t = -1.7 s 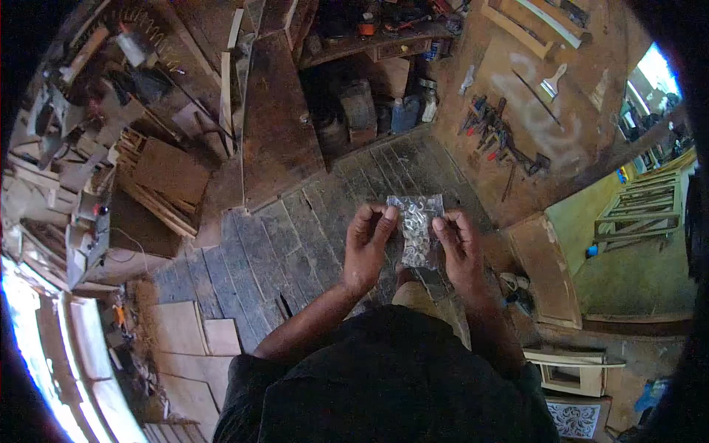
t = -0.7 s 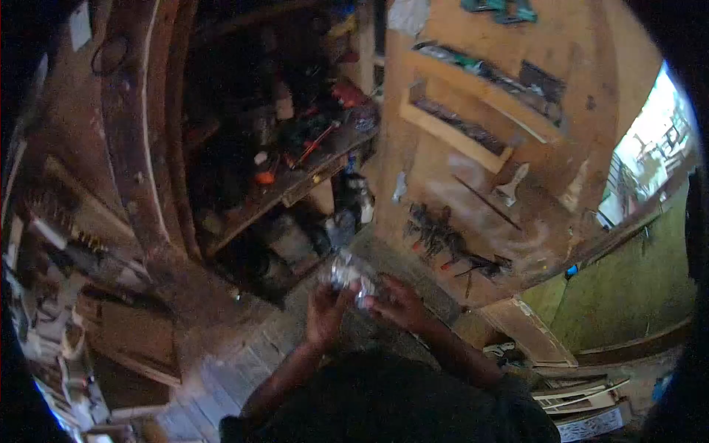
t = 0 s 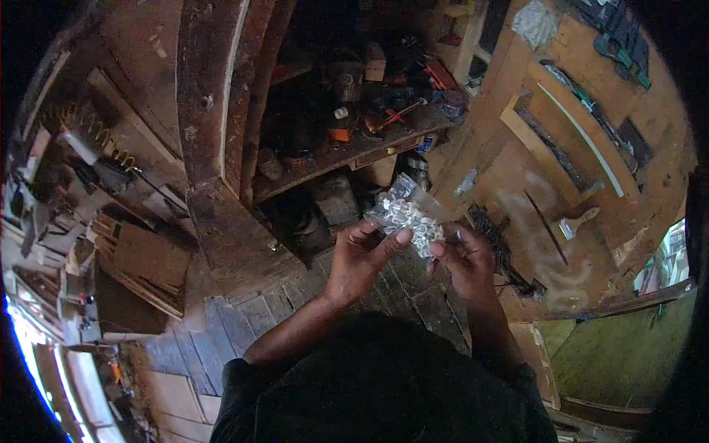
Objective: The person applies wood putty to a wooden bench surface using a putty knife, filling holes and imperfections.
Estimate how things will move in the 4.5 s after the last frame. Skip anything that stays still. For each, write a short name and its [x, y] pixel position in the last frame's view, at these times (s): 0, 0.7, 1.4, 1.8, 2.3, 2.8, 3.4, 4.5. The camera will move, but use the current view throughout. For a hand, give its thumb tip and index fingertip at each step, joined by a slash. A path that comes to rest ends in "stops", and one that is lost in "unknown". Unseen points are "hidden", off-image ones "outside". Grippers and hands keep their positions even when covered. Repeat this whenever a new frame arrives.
clear plastic bag of small white clips: [407, 217] [376, 205] [524, 122] [477, 94] [460, 88] [437, 84] [478, 130] hidden
left hand: [406, 237]/[407, 227] [375, 225]/[375, 216] [281, 271]/[292, 274] [286, 294]/[290, 296] [282, 302]/[284, 306] [276, 300]/[278, 304] [273, 295]/[274, 298] [316, 362]/[314, 366]
right hand: [434, 245]/[431, 236] [406, 222]/[402, 227] [529, 148]/[531, 146] [495, 130]/[499, 121] [478, 131]/[483, 120] [457, 123]/[467, 109] [487, 152]/[490, 149] [379, 283]/[372, 278]

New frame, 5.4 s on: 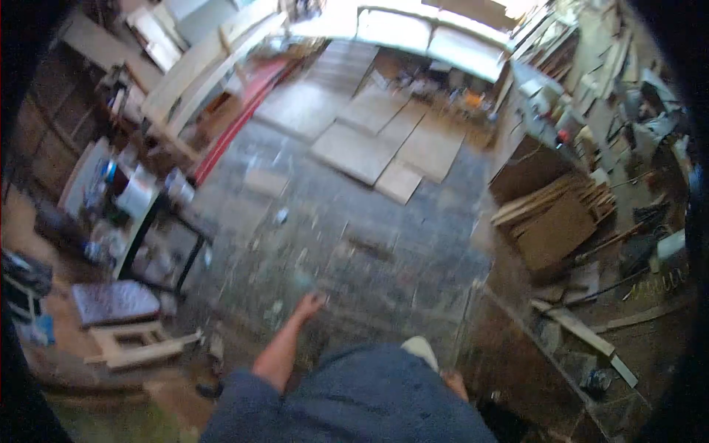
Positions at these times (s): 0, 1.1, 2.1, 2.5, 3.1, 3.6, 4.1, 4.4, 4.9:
left hand: [327, 299]/[321, 292] [316, 175]/[317, 180] [321, 84]/[319, 88] [306, 69]/[306, 72] [310, 45]/[308, 47] [323, 24]/[322, 26] [329, 9]/[328, 11] [335, 10]/[333, 13] outside
right hand: [438, 373]/[443, 371] [426, 160]/[430, 162] [380, 48]/[381, 50] [384, 73]/[386, 77] [357, 31]/[359, 33] [360, 18]/[361, 20] [369, 6]/[370, 7] [374, 14]/[374, 15] [381, 5]/[382, 6]

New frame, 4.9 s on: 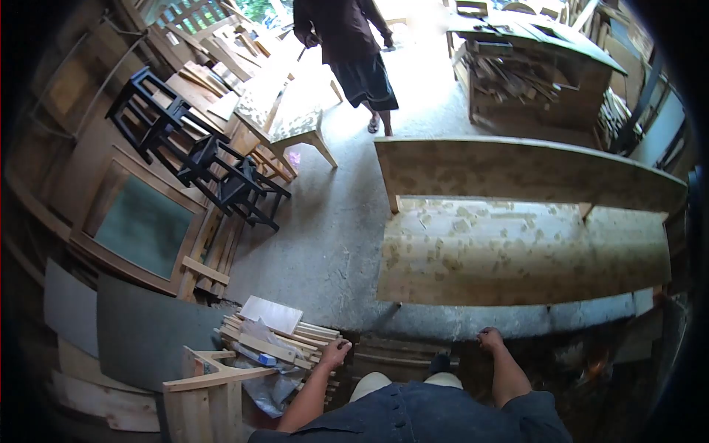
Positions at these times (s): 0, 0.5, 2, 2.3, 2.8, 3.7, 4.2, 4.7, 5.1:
left hand: [350, 346]/[348, 345] [305, 365]/[306, 369] [214, 161]/[236, 153] [225, 162]/[232, 159] [298, 182]/[297, 190] [325, 106]/[322, 111] [352, 81]/[351, 86] [359, 41]/[359, 44] [374, 34]/[372, 37]
right hand: [478, 336]/[478, 336] [442, 325]/[446, 327] [376, 132]/[376, 135] [378, 128]/[377, 132] [345, 92]/[347, 96] [409, 93]/[411, 97] [405, 63]/[409, 66] [414, 46]/[415, 49] [415, 19]/[416, 21]

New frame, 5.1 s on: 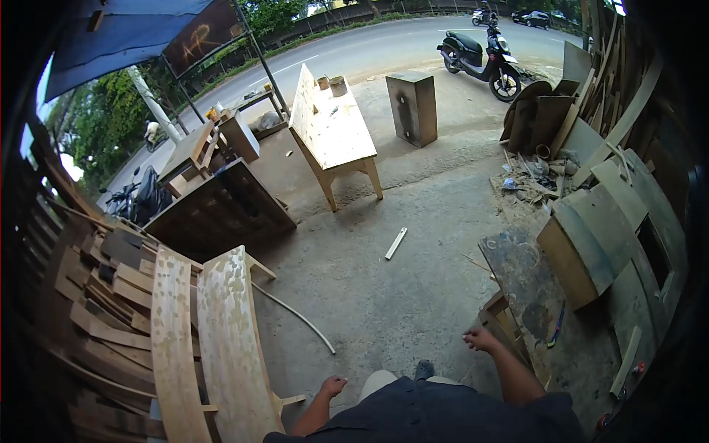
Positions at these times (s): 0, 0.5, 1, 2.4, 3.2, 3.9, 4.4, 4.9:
green-handled putty knife: [335, 110] [335, 110] [335, 110] [335, 110] [335, 110] [332, 111] [336, 99] [341, 80]
left hand: [347, 379]/[343, 383] [364, 286]/[360, 293] [358, 178]/[356, 185] [346, 100]/[346, 104] [342, 88]/[343, 92] [333, 95]/[334, 98] [304, 76]/[304, 78] [295, 79]/[296, 85]
right hand: [464, 338]/[465, 337] [431, 217]/[432, 220] [470, 231]/[471, 230] [393, 83]/[394, 85] [346, 82]/[348, 84] [333, 98]/[331, 100] [333, 87]/[333, 89] [337, 72]/[337, 73]

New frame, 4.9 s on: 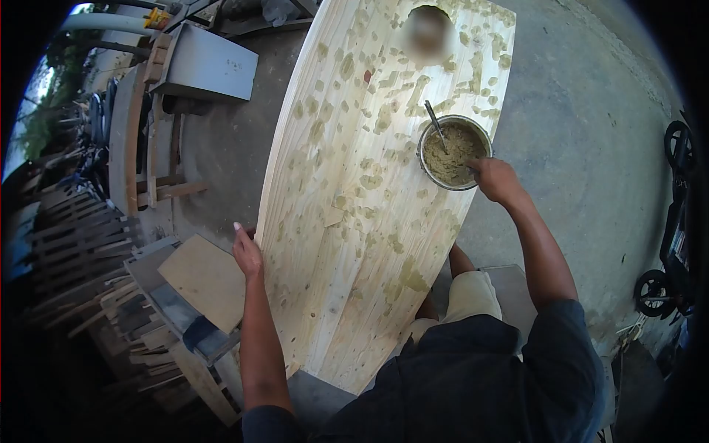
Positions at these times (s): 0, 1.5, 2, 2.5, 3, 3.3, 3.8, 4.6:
green-handled putty knife: [472, 164] [454, 159] [372, 203] [355, 197] [352, 197] [374, 200] [374, 203] [386, 200]
left hand: [237, 225]/[251, 231] [237, 220]/[255, 233] [239, 219]/[258, 233] [240, 220]/[258, 234] [241, 218]/[258, 233] [233, 227]/[249, 241] stops
right hand: [477, 172]/[473, 166] [452, 152]/[457, 154] [370, 205]/[367, 202] [348, 202]/[351, 202] [344, 200]/[349, 200] [349, 203]/[353, 201] [364, 219]/[360, 214] [376, 213]/[376, 211]

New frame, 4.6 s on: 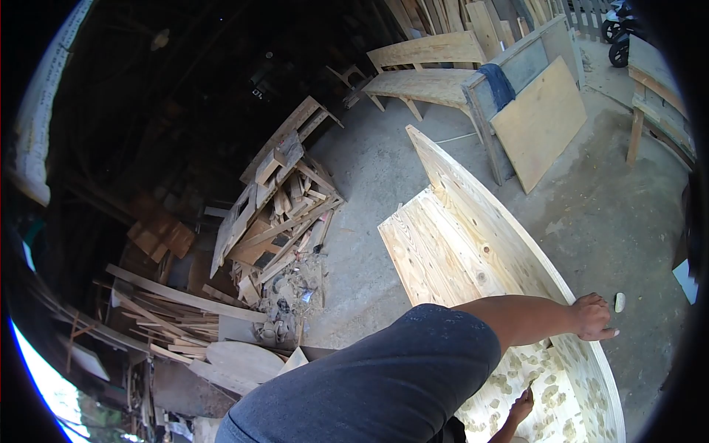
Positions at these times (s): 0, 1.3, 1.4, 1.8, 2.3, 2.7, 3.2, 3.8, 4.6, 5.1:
green-handled putty knife: [528, 389] [558, 400] [559, 398] [568, 392] [570, 392] [569, 393] [569, 395] [566, 402] [569, 405] [566, 415]
right hand: [527, 391]/[529, 388] [560, 398]/[565, 392] [562, 396]/[565, 391] [563, 393]/[564, 390] [564, 393]/[564, 391] [562, 392]/[562, 390] [563, 394]/[563, 392] [561, 403]/[560, 401] [567, 406]/[565, 404] unknown

